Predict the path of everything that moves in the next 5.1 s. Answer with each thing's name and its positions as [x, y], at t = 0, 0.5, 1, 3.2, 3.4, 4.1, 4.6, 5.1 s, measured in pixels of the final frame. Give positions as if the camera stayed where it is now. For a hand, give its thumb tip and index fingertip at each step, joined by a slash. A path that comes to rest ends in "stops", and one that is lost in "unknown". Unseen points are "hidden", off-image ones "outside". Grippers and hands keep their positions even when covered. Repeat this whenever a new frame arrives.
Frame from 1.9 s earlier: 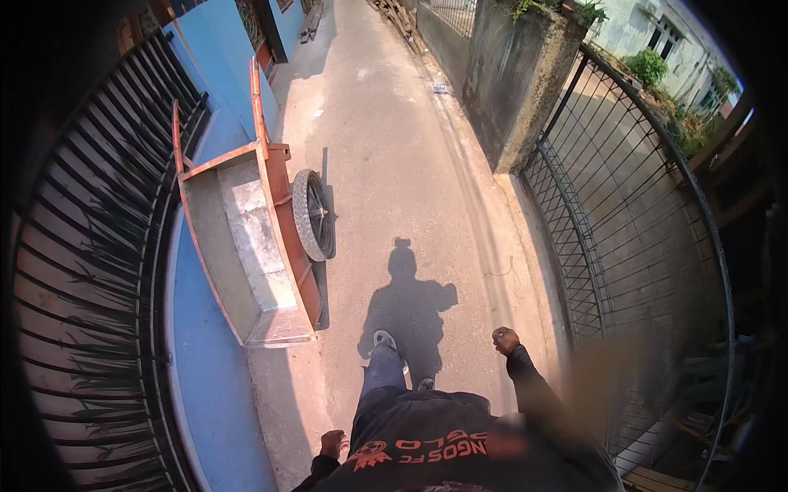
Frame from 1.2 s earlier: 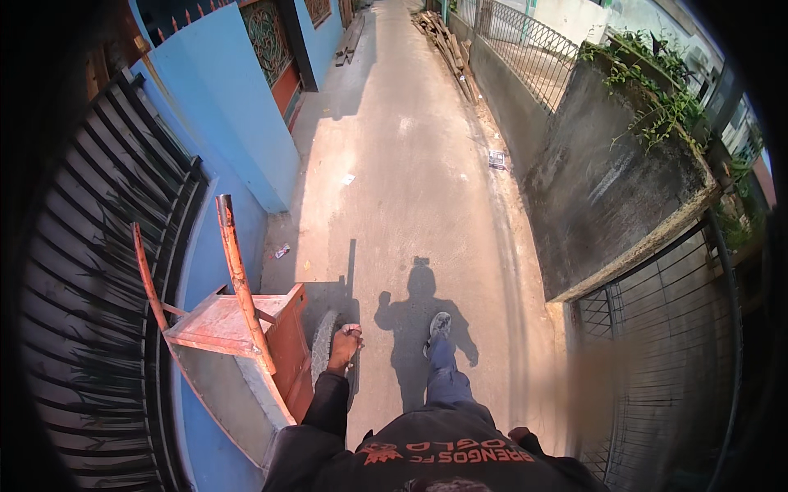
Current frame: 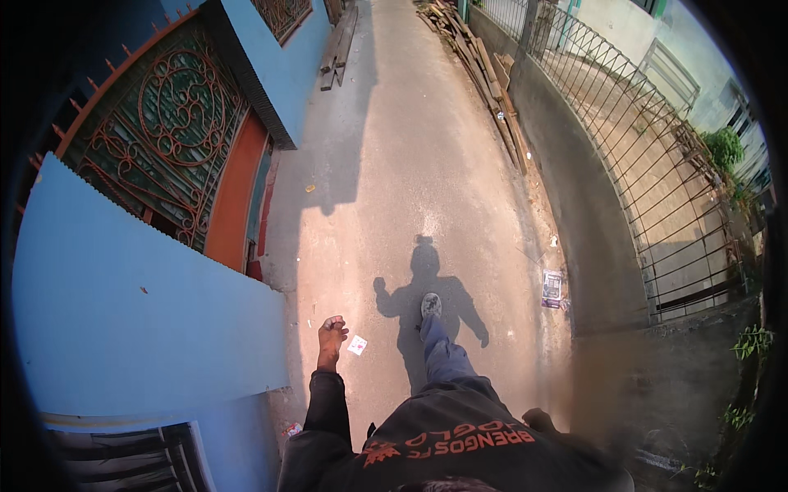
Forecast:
left hand: [344, 323]/[344, 321] [344, 237]/[344, 242] [330, 99]/[331, 102] outside outside [374, 2]/[373, 3] outside outside
right hand: [526, 425]/[527, 422] [431, 149]/[431, 149] [460, 153]/[462, 156] [429, 17]/[430, 19] [431, 17]/[432, 18] outside outside outside

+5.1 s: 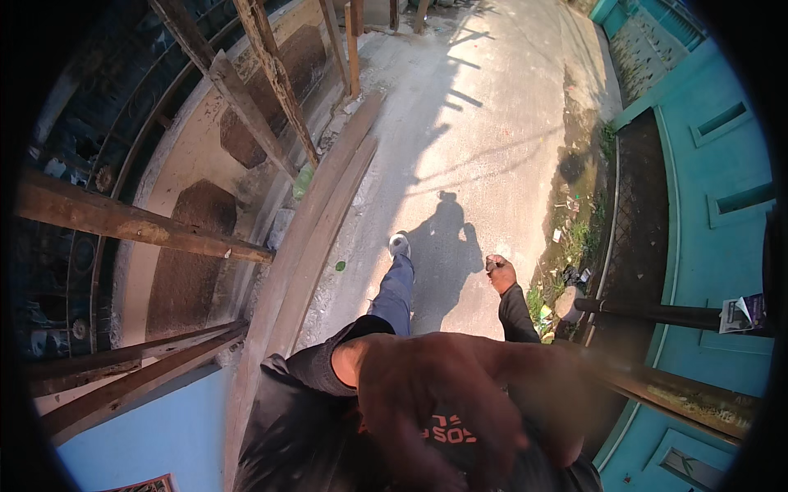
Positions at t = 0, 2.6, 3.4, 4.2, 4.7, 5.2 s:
left hand: outside/[482, 480] [394, 38]/[394, 40] [314, 20]/[316, 19] [258, 28]/[259, 31] [242, 35]/[240, 36] [233, 42]/[227, 47]
right hand: [485, 268]/[484, 263] outside/[410, 1] outside [282, 3]/[283, 3] [253, 19]/[254, 20] [203, 49]/[204, 50]

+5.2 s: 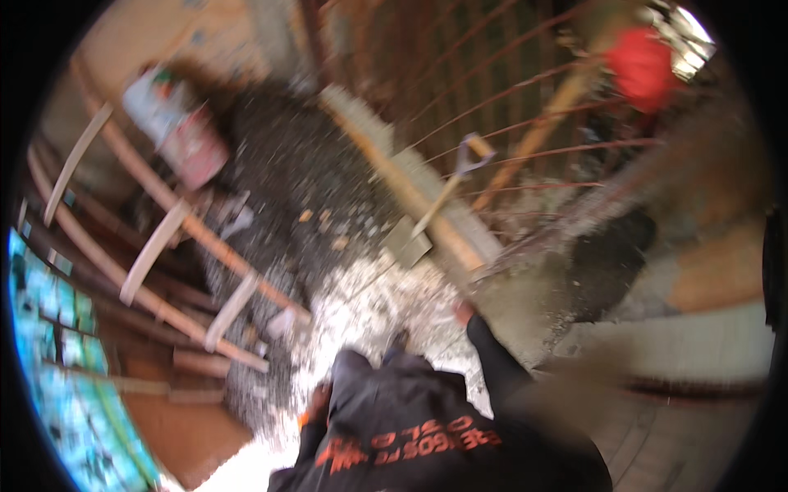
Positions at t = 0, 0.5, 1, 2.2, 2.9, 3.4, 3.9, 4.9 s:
shovel with wooden shaft and purple D-grip: [440, 203] [440, 203] [451, 217] [418, 244] [406, 229] [402, 227] [328, 273] [368, 244]
left hand: [335, 398]/[334, 383] [331, 341]/[334, 347] [322, 293]/[324, 299] [391, 209]/[398, 213] [397, 191]/[399, 191] [385, 182]/[386, 182] [322, 215]/[322, 218] [345, 203]/[345, 202]
right hand: [455, 312]/[458, 312] [467, 199]/[475, 189] [494, 167]/[506, 151] [452, 178]/[452, 184] [462, 220]/[477, 211] [471, 210]/[477, 215] [419, 216]/[422, 228] [420, 188]/[423, 191]

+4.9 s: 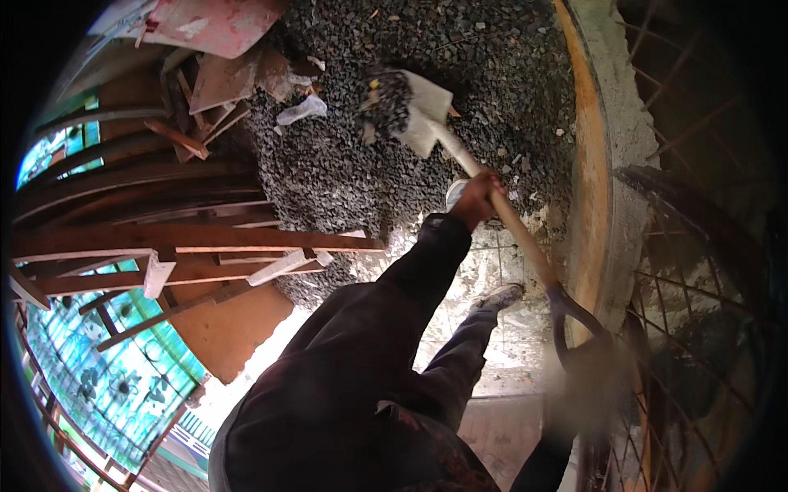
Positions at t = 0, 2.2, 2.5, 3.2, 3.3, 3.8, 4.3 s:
shovel with wooden shaft and purple D-grip: [499, 203] [440, 294] [528, 284] [518, 250] [480, 254] [461, 288] [564, 283]
left hand: [488, 174]/[488, 173] [418, 240]/[416, 247] [536, 276]/[538, 268] [508, 218]/[507, 216] [468, 213]/[468, 216] [448, 247]/[451, 248] [574, 274]/[571, 279]
right hand: [596, 332]/[595, 337] [528, 385]/[527, 385] [574, 422]/[568, 421] [585, 372]/[594, 369] [562, 367]/[557, 373] [518, 394]/[524, 394] [599, 430]/[584, 431]

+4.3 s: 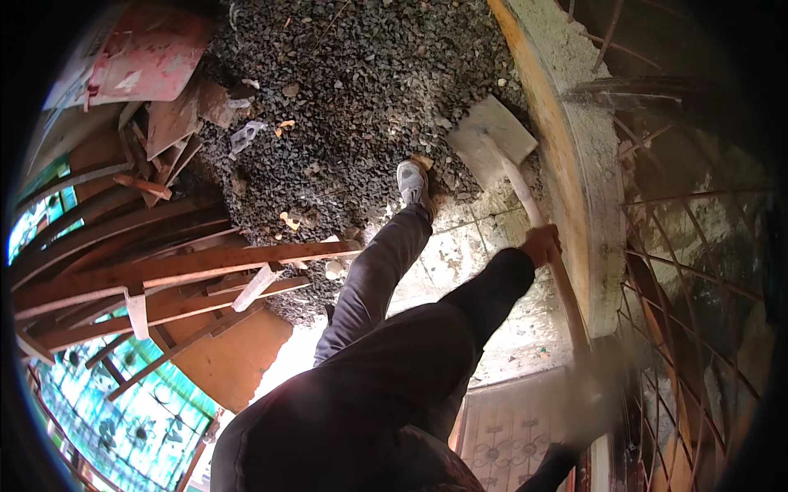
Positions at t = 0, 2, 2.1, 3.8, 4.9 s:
shovel with wooden shaft and purple D-grip: [548, 246] [358, 196] [333, 202] [522, 233] [532, 222]
left hand: [558, 235]/[556, 242] [364, 183]/[366, 180] [347, 182]/[348, 181] [412, 173]/[411, 176] [387, 130]/[384, 130]
right hand: [617, 404]/[600, 407] [497, 274]/[511, 266] [472, 280]/[486, 275] [625, 409]/[642, 399] [658, 400]/[657, 406]

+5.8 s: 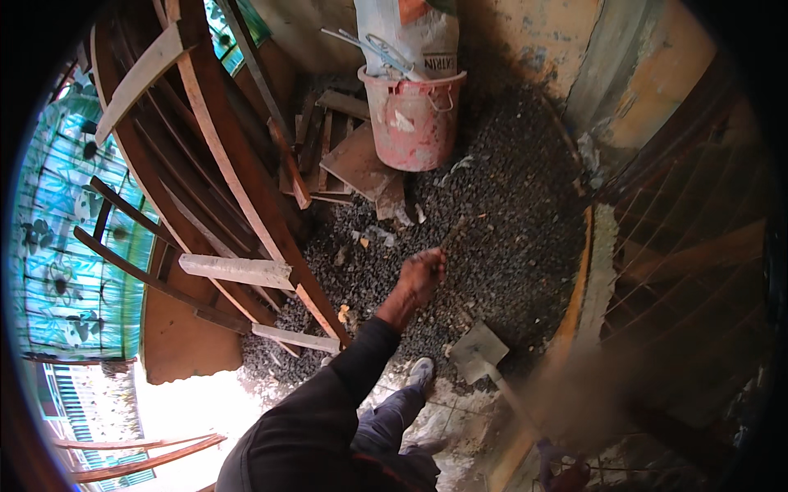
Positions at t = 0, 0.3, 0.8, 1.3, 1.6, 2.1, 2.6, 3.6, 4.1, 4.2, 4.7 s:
shovel with wooden shaft and purple D-grip: [510, 396] [509, 397] [512, 400] [516, 402] [501, 398] [488, 417] [492, 416] [421, 404] [501, 418] [498, 399] [440, 365]
small thin brown stick: [453, 234] [452, 209] hidden hidden hidden hidden hidden hidden hidden hidden hidden
left hand: [437, 253]/[444, 256] [441, 218]/[448, 223] [442, 94]/[446, 98] [459, 215]/[459, 232] [489, 400]/[488, 408] [494, 402]/[498, 406] [497, 405]/[497, 407] [415, 369]/[412, 373] [508, 410]/[509, 413] [506, 393]/[506, 397] [437, 341]/[436, 344]
right hand: [565, 456]/[585, 455] [581, 450]/[577, 457] [578, 452]/[572, 460] [572, 450]/[564, 458] [552, 452]/[545, 460] outside outside [438, 489]/[445, 487] outside outside [488, 447]/[483, 452]

